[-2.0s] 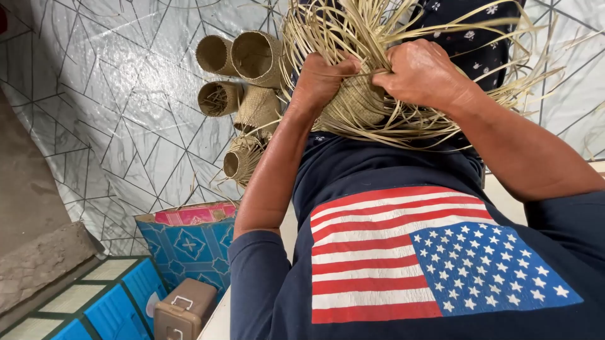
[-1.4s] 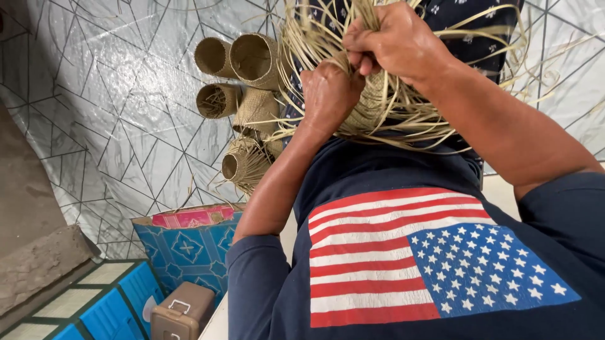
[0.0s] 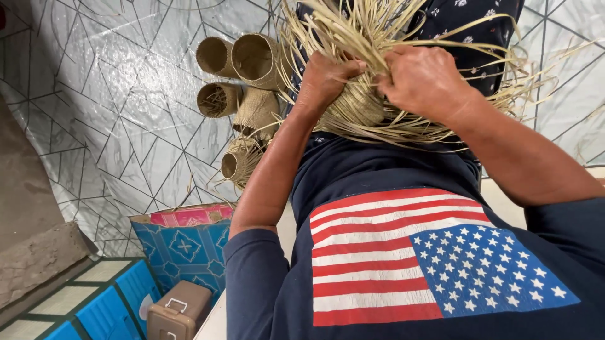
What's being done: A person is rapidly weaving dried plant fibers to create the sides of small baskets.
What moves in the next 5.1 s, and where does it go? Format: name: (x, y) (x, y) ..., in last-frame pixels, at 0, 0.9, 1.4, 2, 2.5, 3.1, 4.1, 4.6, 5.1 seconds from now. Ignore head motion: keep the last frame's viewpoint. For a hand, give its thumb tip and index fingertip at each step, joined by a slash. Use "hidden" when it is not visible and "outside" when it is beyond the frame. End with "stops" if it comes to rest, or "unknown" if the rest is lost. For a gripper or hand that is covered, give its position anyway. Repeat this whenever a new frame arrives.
left hand: (363, 64)/(355, 77) (361, 62)/(359, 68) (370, 64)/(349, 88) (359, 61)/(358, 60) (365, 61)/(365, 63) (358, 58)/(360, 59) unknown
right hand: (384, 74)/(396, 68) (347, 32)/(350, 18) (367, 40)/(378, 42) (375, 67)/(378, 55) (371, 114)/(380, 106) (426, 67)/(462, 2) (380, 125)/(399, 123) (392, 106)/(377, 80) (373, 69)/(371, 65)

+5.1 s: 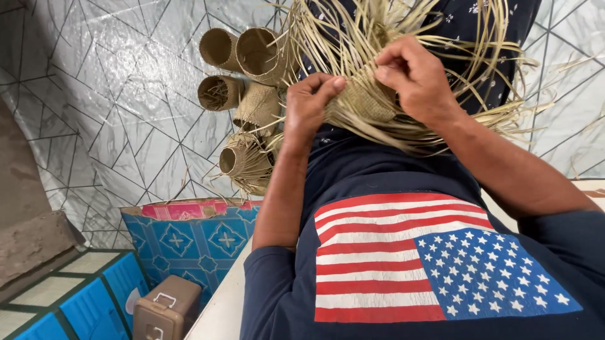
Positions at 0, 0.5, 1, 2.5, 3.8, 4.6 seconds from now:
partly woven straw basket with loose strands: (366, 93) (361, 90) (360, 93) (349, 101) (351, 72) (350, 67)
left hand: (342, 84)/(338, 88) (333, 82)/(322, 97) (329, 94)/(320, 107) (314, 106)/(315, 106) (333, 69)/(332, 66) (337, 56)/(337, 46)
right hand: (382, 73)/(381, 69) (375, 105)/(390, 94) (394, 88)/(397, 64) (354, 81)/(340, 33) (373, 95)/(376, 49) (375, 100)/(365, 78)

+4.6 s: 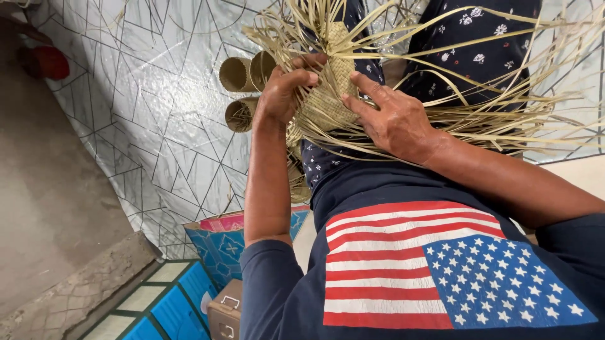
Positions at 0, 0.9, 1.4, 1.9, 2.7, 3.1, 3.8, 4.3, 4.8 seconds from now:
left hand: (316, 79)/(317, 68) (332, 79)/(326, 69) (332, 82)/(328, 70) (329, 79)/(331, 67) (300, 101)/(300, 77) (321, 145)/(306, 99) (321, 121)/(311, 90) (299, 148)/(300, 90) (334, 64)/(335, 59)
right hand: (361, 113)/(346, 95) (356, 166)/(346, 127) (354, 181)/(334, 157) (349, 200)/(320, 168) (386, 148)/(364, 135) (393, 134)/(378, 119) (417, 106)/(416, 70) (437, 130)/(428, 110) (362, 97)/(345, 77)

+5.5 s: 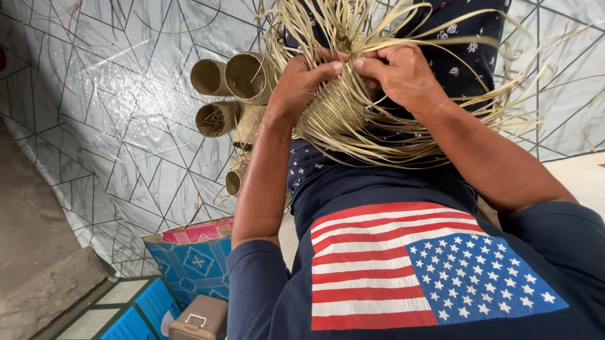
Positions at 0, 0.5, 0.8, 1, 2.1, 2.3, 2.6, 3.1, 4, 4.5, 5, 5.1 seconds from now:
partly woven straw basket with loose strands: (338, 99) (344, 94) (345, 95) (345, 95) (343, 104) (344, 106) (345, 107) (348, 107) (355, 108) stops
left hand: (339, 72)/(343, 61) (346, 73)/(348, 63) (346, 74)/(349, 65) (348, 72)/(348, 62) (351, 77)/(360, 57) (351, 79)/(361, 53) (352, 80)/(363, 54) (355, 79)/(360, 51) (357, 91)/(358, 77) (352, 90)/(352, 83) stops
right hand: (359, 67)/(360, 72) (373, 50)/(377, 36) unknown

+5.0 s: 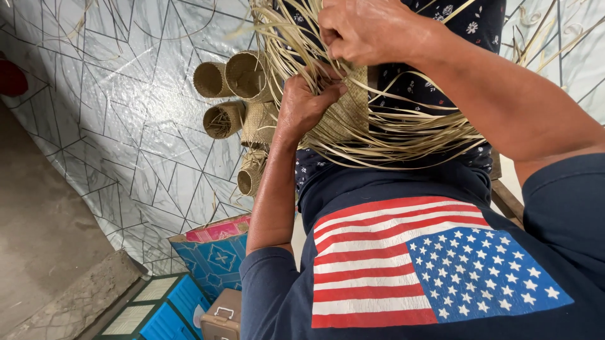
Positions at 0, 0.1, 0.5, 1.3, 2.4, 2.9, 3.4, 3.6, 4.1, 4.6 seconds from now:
partly woven straw basket with loose strands: (346, 108) (346, 105) (348, 106) (345, 107) (334, 105) (328, 114) (336, 114) (340, 115) (335, 119) (334, 128)
left hand: (343, 91)/(338, 84) (342, 90)/(338, 83) (342, 89)/(343, 68) (340, 86)/(342, 71) (318, 81)/(318, 76) (330, 89)/(316, 98) (330, 90)/(323, 89) (329, 87)/(328, 85) (332, 91)/(325, 93) (344, 104)/(342, 105)
right hand: (334, 46)/(337, 44) (331, 48)/(330, 46) (328, 36)/(328, 38) (321, 31)/(336, 34) (363, 92)/(356, 98) (440, 129)/(428, 131) unknown

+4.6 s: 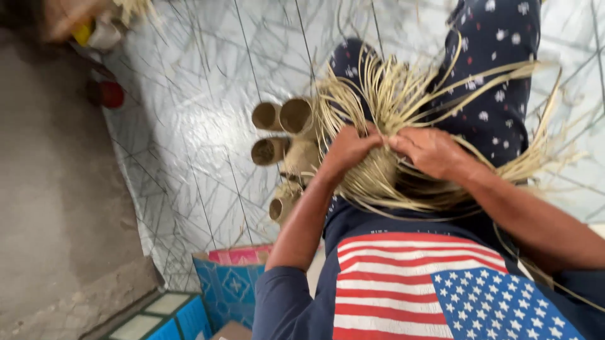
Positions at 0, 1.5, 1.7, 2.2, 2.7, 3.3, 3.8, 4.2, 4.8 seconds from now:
partly woven straw basket with loose strands: (371, 165) (425, 149) (431, 146) (435, 139) (436, 144) (435, 141) (431, 144) stops
left hand: (382, 145)/(380, 147) (431, 125)/(419, 132) (444, 126)/(435, 125) (433, 124)/(434, 126) (430, 129)/(436, 125) (393, 158)/(389, 152) (392, 156)/(392, 152) (392, 152)/(385, 154) (391, 152)/(388, 148)
right hand: (392, 141)/(404, 155) (447, 134)/(445, 118) (457, 125)/(456, 118) (453, 120)/(457, 107) (475, 105)/(481, 110) (478, 144)/(477, 142) (442, 121)/(444, 105) (443, 122)/(451, 122) (439, 131)/(430, 126)

